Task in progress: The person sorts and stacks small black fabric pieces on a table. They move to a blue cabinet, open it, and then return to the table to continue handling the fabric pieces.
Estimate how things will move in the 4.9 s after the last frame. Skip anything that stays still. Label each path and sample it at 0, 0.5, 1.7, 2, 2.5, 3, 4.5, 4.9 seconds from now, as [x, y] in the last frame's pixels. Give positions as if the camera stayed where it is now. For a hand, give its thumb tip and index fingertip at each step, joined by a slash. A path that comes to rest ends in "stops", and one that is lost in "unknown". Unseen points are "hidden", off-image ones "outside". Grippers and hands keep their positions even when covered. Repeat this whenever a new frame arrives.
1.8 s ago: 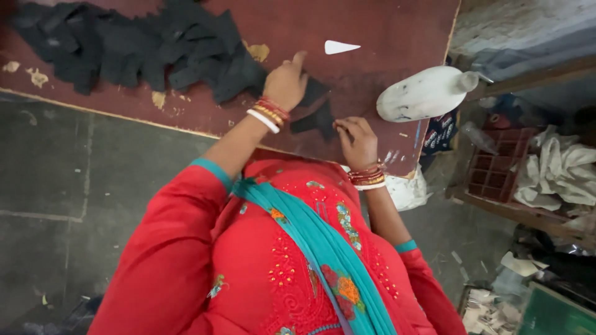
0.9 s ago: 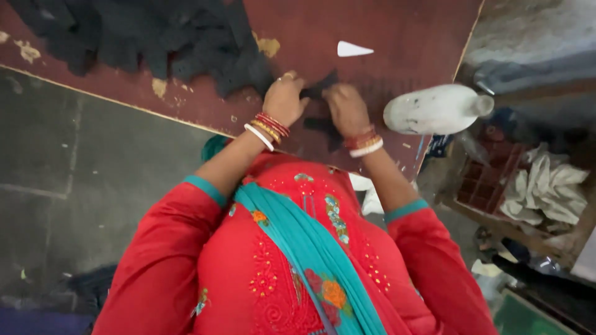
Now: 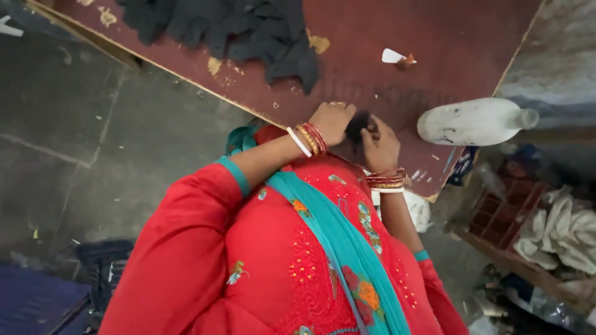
small black fabric piece: [359, 124] [301, 70] hidden hidden hidden hidden hidden hidden
small black fabric piece: [357, 133] [301, 76] hidden hidden hidden hidden hidden hidden
stack of black fabric pieces: hidden hidden [276, 30] [273, 31] [304, 12] [306, 26] [338, 69] [328, 47]
left hand: [342, 129]/[348, 114] [281, 69]/[279, 59] [261, 2]/outside outside outside [291, 9]/[303, 15] [332, 90]/[324, 61] [333, 69]/[318, 42]
right hand: [365, 130]/[374, 115] [314, 61]/[320, 43] [281, 35]/[301, 20] [275, 42]/[293, 18] [308, 22]/[314, 21] [307, 48]/[326, 27] [339, 72]/[341, 45] [345, 63]/[336, 57]

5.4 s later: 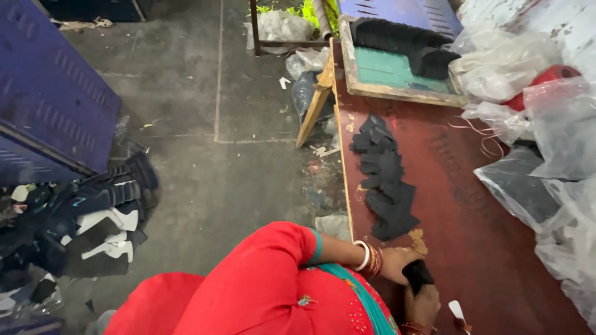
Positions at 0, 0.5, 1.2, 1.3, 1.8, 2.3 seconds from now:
right hand: [408, 282]/[423, 283] [402, 277]/[410, 268] [407, 290]/[416, 282] [408, 288]/[417, 281] [407, 282]/[415, 276] [405, 281]/[416, 276]

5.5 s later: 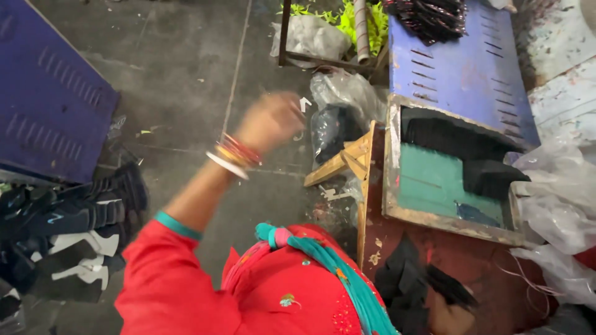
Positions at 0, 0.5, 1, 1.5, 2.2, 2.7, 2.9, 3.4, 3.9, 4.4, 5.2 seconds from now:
stack of black fabric pieces: [451, 287] [388, 254] [378, 248] [415, 240] [486, 175] [488, 182] [491, 180] [493, 184] [493, 184] [493, 184] hidden
left hand: [294, 120]/[294, 105] [369, 257]/[381, 247] [366, 251]/[373, 241] [342, 226]/[346, 212] [227, 236]/[224, 228] [234, 224]/[233, 215] [227, 227]/[226, 220] [240, 202]/[236, 193] [237, 81]/[231, 70] [195, 281]/[194, 276] [162, 151]/[163, 153]
right hand: [437, 289]/[445, 284] [383, 259]/[383, 247] [374, 260]/[372, 248] [404, 248]/[410, 243] [471, 181]/[484, 180] [458, 179]/[498, 189] [466, 180]/[504, 192] [475, 252]/[497, 250] [456, 257]/[466, 253] [407, 242]/[411, 231] [287, 111]/[285, 99]

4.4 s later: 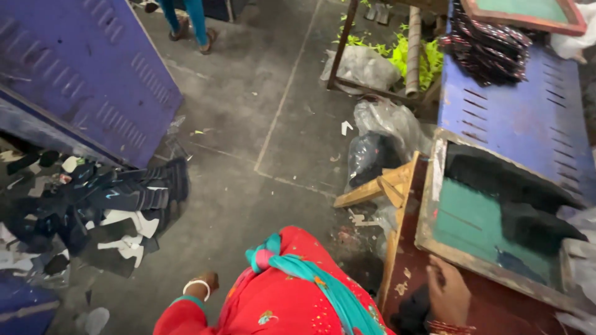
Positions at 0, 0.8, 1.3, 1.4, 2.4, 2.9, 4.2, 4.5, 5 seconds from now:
left hand: [218, 272]/[218, 267] [212, 148]/[212, 151] [233, 136]/[231, 141] [235, 114]/[233, 118] outside [223, 19]/[222, 26] outside stops
right hand: [431, 267]/[437, 257] [330, 127]/[329, 116] [327, 43]/[323, 37] [322, 15]/[317, 10] outside outside outside outside outside

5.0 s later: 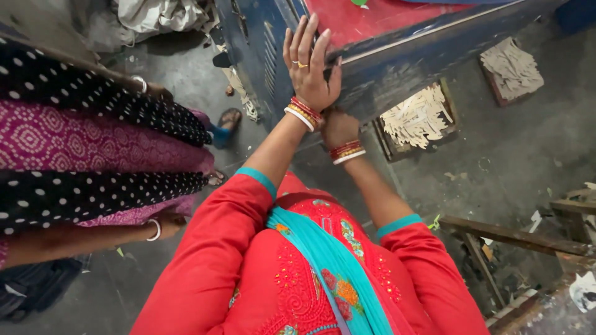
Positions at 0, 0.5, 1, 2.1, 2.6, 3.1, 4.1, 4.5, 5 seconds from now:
blue metal cabinet door: [419, 65] [419, 65] [419, 65] [419, 65] [385, 91] [382, 93] [453, 157] [456, 168] [445, 178]
right hand: [320, 116]/[322, 113] [327, 109]/[317, 109] [335, 107]/[319, 111] [329, 117]/[335, 113] [331, 112]/[334, 110] [327, 123]/[336, 118] [456, 227]/[451, 216] [491, 237]/[488, 220] [458, 215]/[453, 200]

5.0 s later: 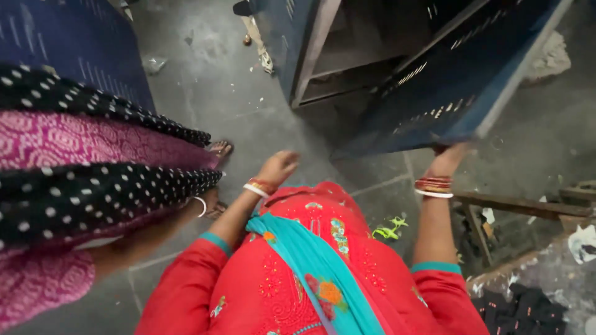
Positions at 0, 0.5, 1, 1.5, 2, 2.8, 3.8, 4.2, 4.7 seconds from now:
blue metal cabinet door: [447, 88] outside hidden outside [519, 46] [466, 82] hidden hidden hidden
left hand: [296, 168]/[297, 157] [420, 126]/[421, 101] [394, 99]/[381, 100] [284, 117]/[269, 110] [282, 101]/[257, 100] [332, 188]/[319, 187] [239, 323]/[227, 323] outside outside
right hand: [457, 141]/[454, 130] outside outside outside/[478, 9] [394, 6]/outside [378, 4]/[376, 0] [221, 233]/[218, 233] [161, 231]/[162, 225] outside

